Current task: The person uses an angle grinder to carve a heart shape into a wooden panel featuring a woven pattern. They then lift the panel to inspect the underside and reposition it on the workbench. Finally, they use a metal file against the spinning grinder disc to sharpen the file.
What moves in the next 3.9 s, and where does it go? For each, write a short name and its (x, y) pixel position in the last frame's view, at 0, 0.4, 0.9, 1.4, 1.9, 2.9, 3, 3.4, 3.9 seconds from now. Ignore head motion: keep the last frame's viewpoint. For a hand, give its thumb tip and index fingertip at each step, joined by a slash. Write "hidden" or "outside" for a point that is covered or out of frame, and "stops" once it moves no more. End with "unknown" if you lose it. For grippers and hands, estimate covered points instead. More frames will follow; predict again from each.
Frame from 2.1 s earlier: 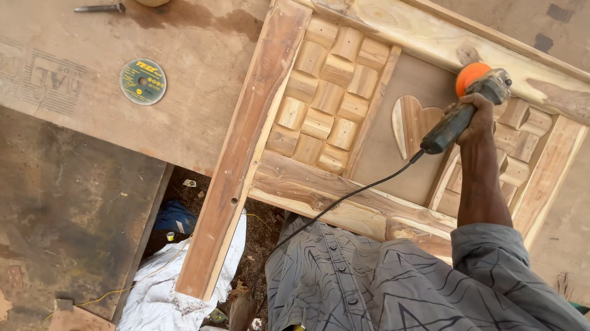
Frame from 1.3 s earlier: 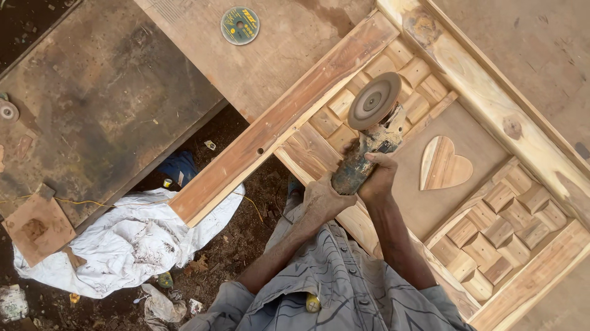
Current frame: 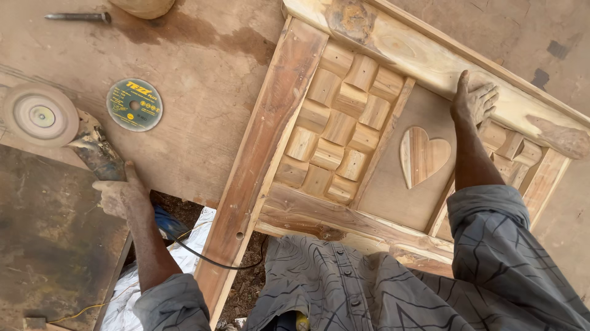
angle grinder with sanding disc: (81, 143) (90, 147) (84, 153) (88, 139) (70, 138) (43, 133) stops
wooden panel with heart and woven pattern: (419, 158) (419, 158) (419, 158) (419, 158) (419, 158) (319, 98) (322, 97) (341, 116) (378, 147)
left hand: (133, 161)/(108, 183) (140, 166)/(117, 190) (139, 168)/(111, 194) (144, 150)/(113, 170) (159, 145)/(135, 159) (189, 123)/(162, 140) (190, 122)/(162, 138) (215, 86)/(183, 82) (277, 70)/(254, 44)
right hand: (461, 72)/(497, 82) (386, 14)/(425, 23) (256, 6)/outside (412, 17)/outside unknown

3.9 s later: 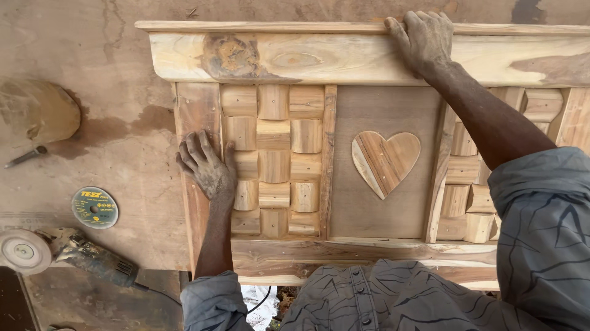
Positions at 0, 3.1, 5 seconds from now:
wooden panel with heart and woven pattern: (385, 165) (363, 212) (390, 204)
left hand: (231, 144)/(201, 131) (239, 177)/(224, 162) (245, 144)/(226, 129)
right hand: (391, 20)/(407, 38) (218, 72)/(236, 74) (241, 37)/(255, 36)

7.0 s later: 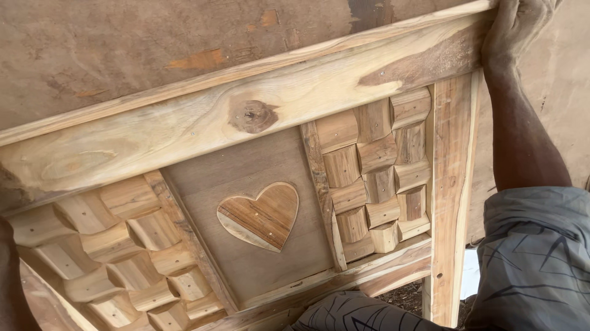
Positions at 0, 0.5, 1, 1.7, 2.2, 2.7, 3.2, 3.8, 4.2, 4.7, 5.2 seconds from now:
wooden panel with heart and woven pattern: (261, 219) (329, 197) (299, 188) (246, 183) (228, 181) (297, 208) (278, 155) (262, 281) (267, 254) (247, 206) (220, 240)
right hand: outside/(513, 9) outside/(581, 41) (361, 52)/(377, 47) outside (416, 148)/(450, 131) (478, 191)/(516, 187) (465, 215)/(506, 208) (317, 197)/(370, 168) (401, 193)/(440, 169) (444, 248)/(485, 247) (439, 237)/(470, 224)

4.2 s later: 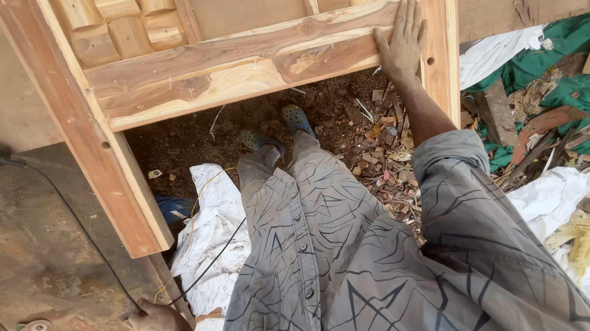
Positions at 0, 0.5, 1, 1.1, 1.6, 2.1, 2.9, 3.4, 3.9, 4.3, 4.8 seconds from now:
wooden panel with heart and woven pattern: (254, 41) (242, 55) (228, 65) (273, 50) (308, 70) (305, 67) (313, 46) (294, 55) (331, 39) (392, 4) outside
left hand: (139, 301)/(142, 305) (132, 302)/(135, 302) (121, 293)/(125, 290) (124, 264)/(118, 269) (154, 196)/(82, 201) (119, 182)/(56, 180) (154, 217)/(93, 230) (105, 156)/(43, 161) (206, 90)/(160, 63) (298, 201)/(283, 182) (308, 320)/(313, 318)
right hand: (370, 34)/(400, 6) (420, 111)/(454, 97) (412, 92)/(435, 63) (429, 129)/(464, 111) (432, 185)/(501, 177) (427, 121)/(439, 116) (443, 162)/(506, 172) (452, 118)/(488, 121) (417, 85)/(469, 74) (336, 123)/(379, 94) (247, 200)/(242, 161)

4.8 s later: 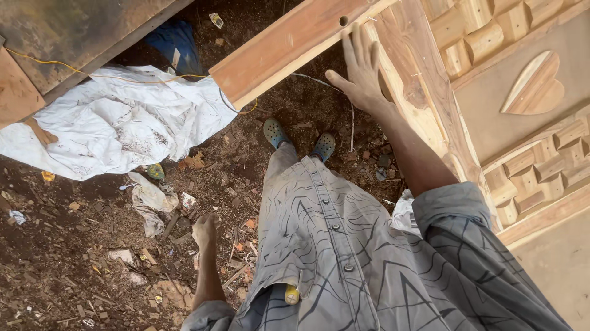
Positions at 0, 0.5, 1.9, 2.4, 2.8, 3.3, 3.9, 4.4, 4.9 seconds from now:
left hand: (206, 205)/(208, 207) (267, 152)/(236, 129) (261, 47)/(260, 50) outside outside outside outside outside outside
right hand: (332, 64)/(348, 33) (332, 56)/(234, 57) (315, 39)/(328, 2) outside outside outside outside outside outside

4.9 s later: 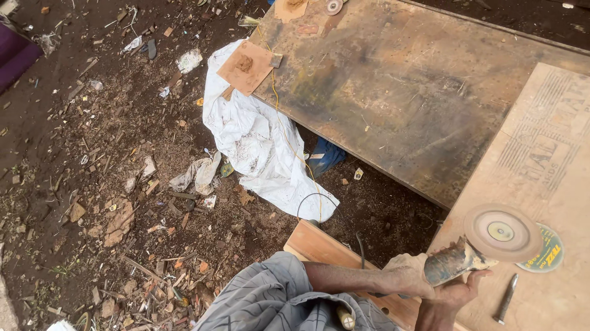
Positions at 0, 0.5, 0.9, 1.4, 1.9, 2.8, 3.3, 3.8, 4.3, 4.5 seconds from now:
angle grinder with sanding disc: (466, 257) (477, 247) (477, 259) stops
slim metal file (chisel-like rod): (507, 298) (507, 298) (495, 307) (522, 302) (530, 299) (524, 304) (522, 297) (522, 297) (523, 299) (529, 300)
left hand: (438, 296)/(430, 259) (431, 277)/(427, 257) (429, 279)/(423, 253) (419, 268)/(427, 241) (419, 270)/(422, 244) stops
right hand: (490, 270)/(460, 243) (502, 317)/outside (481, 319)/(494, 323) (519, 310)/(516, 316) (527, 305)/(523, 313) (510, 303)/(516, 313) (510, 306)/(516, 309) (513, 306)/(517, 310) (507, 304)/(504, 306) (514, 305)/(505, 305)

